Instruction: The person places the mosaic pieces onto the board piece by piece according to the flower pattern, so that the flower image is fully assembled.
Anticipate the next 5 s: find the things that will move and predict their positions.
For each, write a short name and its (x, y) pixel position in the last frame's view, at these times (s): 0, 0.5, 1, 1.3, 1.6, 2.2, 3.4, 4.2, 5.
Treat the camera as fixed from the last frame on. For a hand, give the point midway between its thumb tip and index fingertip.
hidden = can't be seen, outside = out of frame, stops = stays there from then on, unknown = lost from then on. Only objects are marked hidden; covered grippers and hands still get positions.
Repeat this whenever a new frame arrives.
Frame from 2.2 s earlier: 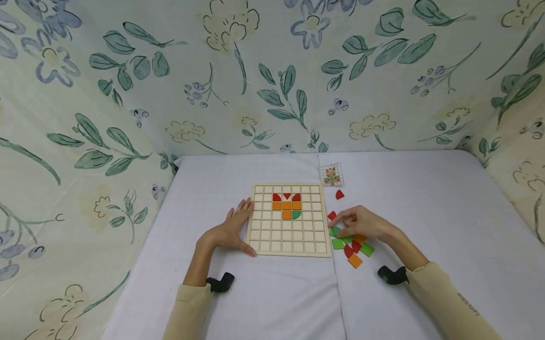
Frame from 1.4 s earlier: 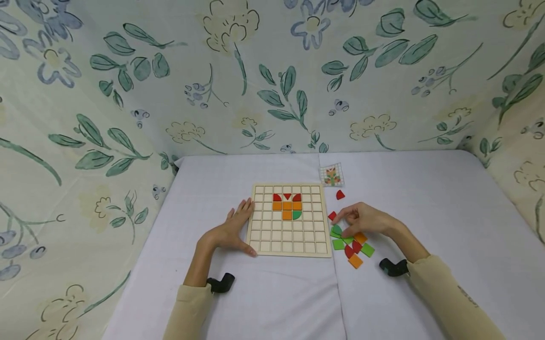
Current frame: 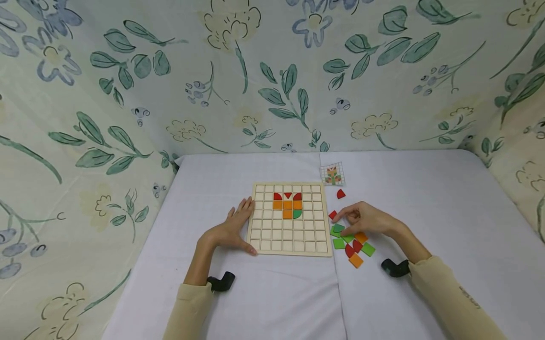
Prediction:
dark green quarter-circle tile: (338, 228) (339, 227) (337, 225) (337, 224) (336, 223) (335, 223) (335, 220) (299, 210) (278, 214)
right hand: (343, 231) (345, 230) (345, 228) (345, 226) (343, 225) (341, 220) (343, 222) (305, 212) (285, 217)

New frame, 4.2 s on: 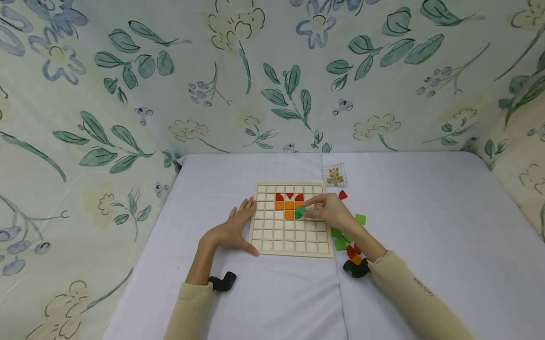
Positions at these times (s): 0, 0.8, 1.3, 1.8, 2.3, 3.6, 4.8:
dark green quarter-circle tile: (301, 211) (280, 214) stops
right hand: (307, 213) (286, 217) (286, 217) (286, 216) (293, 214) (348, 230) (348, 225)

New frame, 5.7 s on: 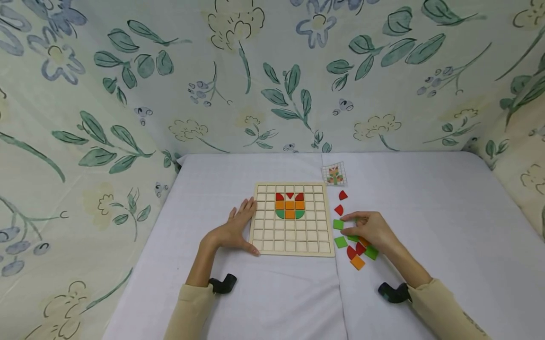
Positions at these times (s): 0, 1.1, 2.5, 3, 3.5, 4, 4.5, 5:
light green square tile: (338, 225) (339, 223) (292, 224) stops
right hand: (347, 225) (346, 225) (298, 226) (298, 226) (296, 225) (319, 216) (350, 211) (355, 204)

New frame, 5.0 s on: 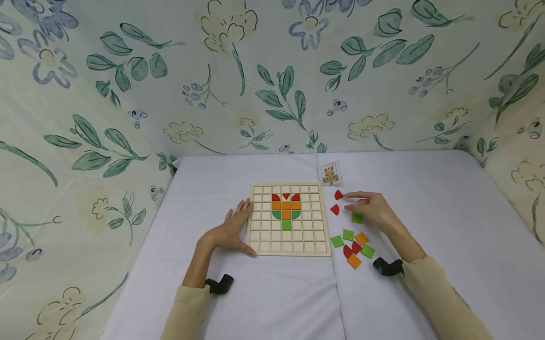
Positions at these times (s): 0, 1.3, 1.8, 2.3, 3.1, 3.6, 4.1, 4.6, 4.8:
red quarter-circle tile: (338, 195) (340, 197) (339, 197) (328, 200) (299, 224) stops
right hand: (350, 203) (349, 198) (348, 199) (335, 201) (305, 226) stops

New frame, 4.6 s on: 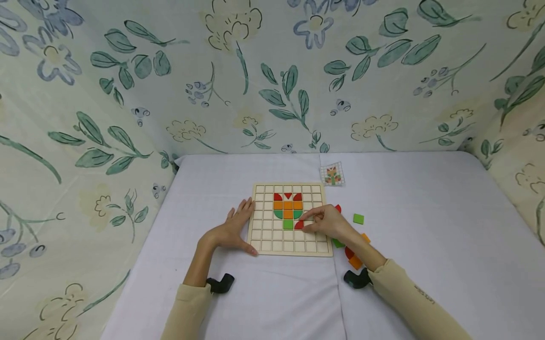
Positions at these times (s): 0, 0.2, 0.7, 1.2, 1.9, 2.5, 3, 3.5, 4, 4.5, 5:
light green square tile: (359, 219) (359, 219) (359, 219) (359, 219) (357, 218) (357, 217) (341, 214) (316, 223) (312, 225) stops
right hand: (305, 226) (306, 226) (337, 213) (364, 216) (364, 220) (366, 219) (349, 216) (323, 224) (318, 226) stops

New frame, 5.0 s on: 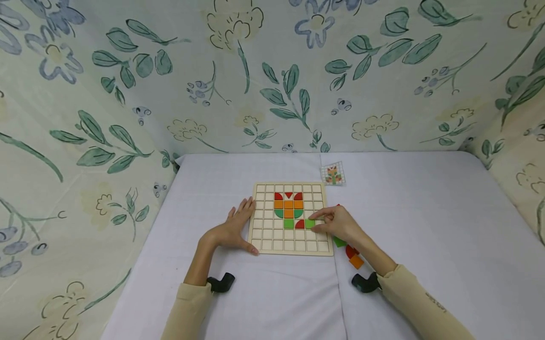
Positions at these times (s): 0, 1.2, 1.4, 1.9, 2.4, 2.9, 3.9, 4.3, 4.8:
red quarter-circle tile: (358, 248) (358, 248) (358, 248) (358, 248) (358, 248) (358, 247) (353, 241) (355, 231) (359, 223)
right hand: (315, 226) (358, 224) (359, 227) (365, 234) (363, 242) (363, 248) (359, 242) (363, 233) (366, 225)

